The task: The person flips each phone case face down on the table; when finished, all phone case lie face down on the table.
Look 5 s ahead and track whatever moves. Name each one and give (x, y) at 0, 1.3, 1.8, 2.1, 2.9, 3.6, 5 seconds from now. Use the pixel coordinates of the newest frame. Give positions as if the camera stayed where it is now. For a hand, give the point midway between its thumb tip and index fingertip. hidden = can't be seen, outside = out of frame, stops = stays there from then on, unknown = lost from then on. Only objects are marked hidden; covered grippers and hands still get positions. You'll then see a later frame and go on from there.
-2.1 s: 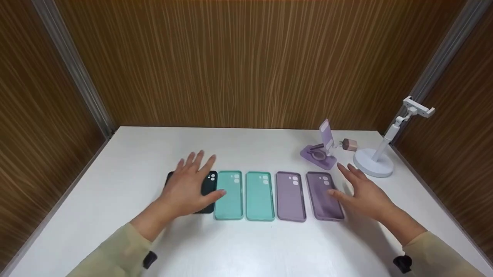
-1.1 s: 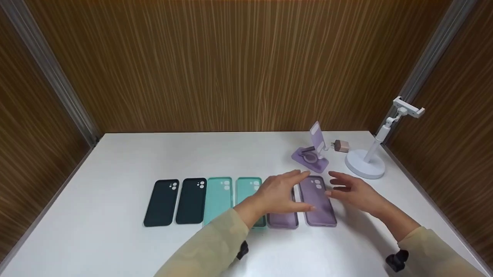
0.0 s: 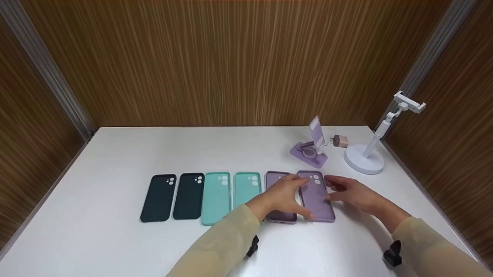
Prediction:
left hand: (315, 194) (310, 197) (310, 196) (312, 196) (323, 188) (324, 188) (330, 193)

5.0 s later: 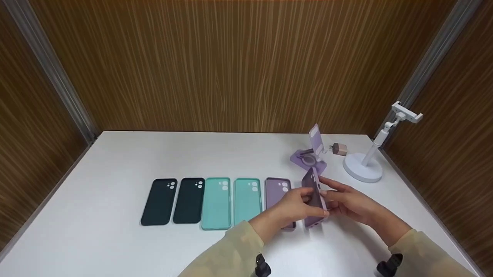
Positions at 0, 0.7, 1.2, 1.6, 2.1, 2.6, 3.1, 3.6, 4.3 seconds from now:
left hand: (328, 200) (320, 193) (317, 192) (316, 188) (310, 186) (309, 191) (309, 195) stops
right hand: (325, 184) (321, 184) (319, 186) (318, 185) (324, 182) (326, 185) (325, 189) (325, 192) (326, 195)

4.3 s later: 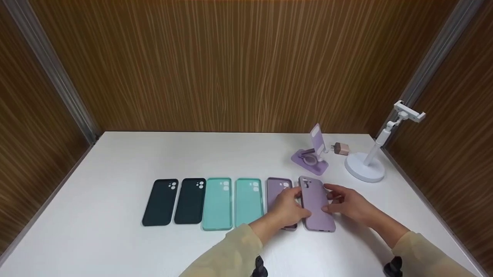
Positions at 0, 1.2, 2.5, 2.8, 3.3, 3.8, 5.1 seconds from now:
left hand: (310, 199) (286, 188) (278, 203) (278, 205) (277, 206) (277, 207) (286, 190)
right hand: (327, 195) (315, 189) (298, 202) (297, 203) (297, 204) (296, 196) (300, 192)

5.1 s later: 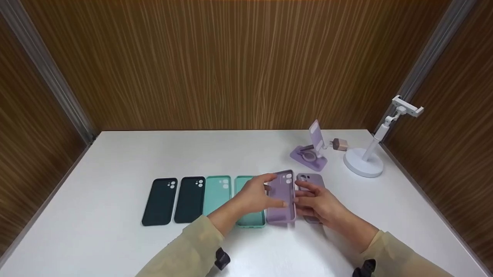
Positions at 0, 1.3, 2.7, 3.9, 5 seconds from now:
left hand: (286, 187) (287, 188) (282, 185) (278, 181) (278, 182)
right hand: (299, 188) (289, 182) (283, 181) (294, 177) (298, 179)

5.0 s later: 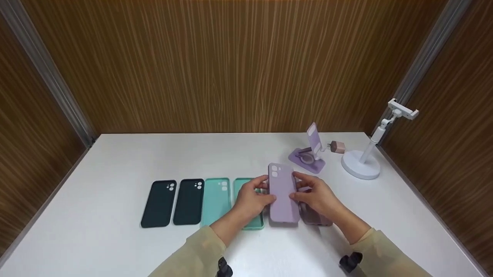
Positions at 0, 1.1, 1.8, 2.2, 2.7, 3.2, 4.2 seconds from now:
left hand: (276, 184) (277, 188) (276, 189) (275, 190) (276, 191) (275, 189) (245, 190)
right hand: (296, 181) (297, 186) (295, 190) (295, 191) (295, 192) (296, 191) (278, 188)

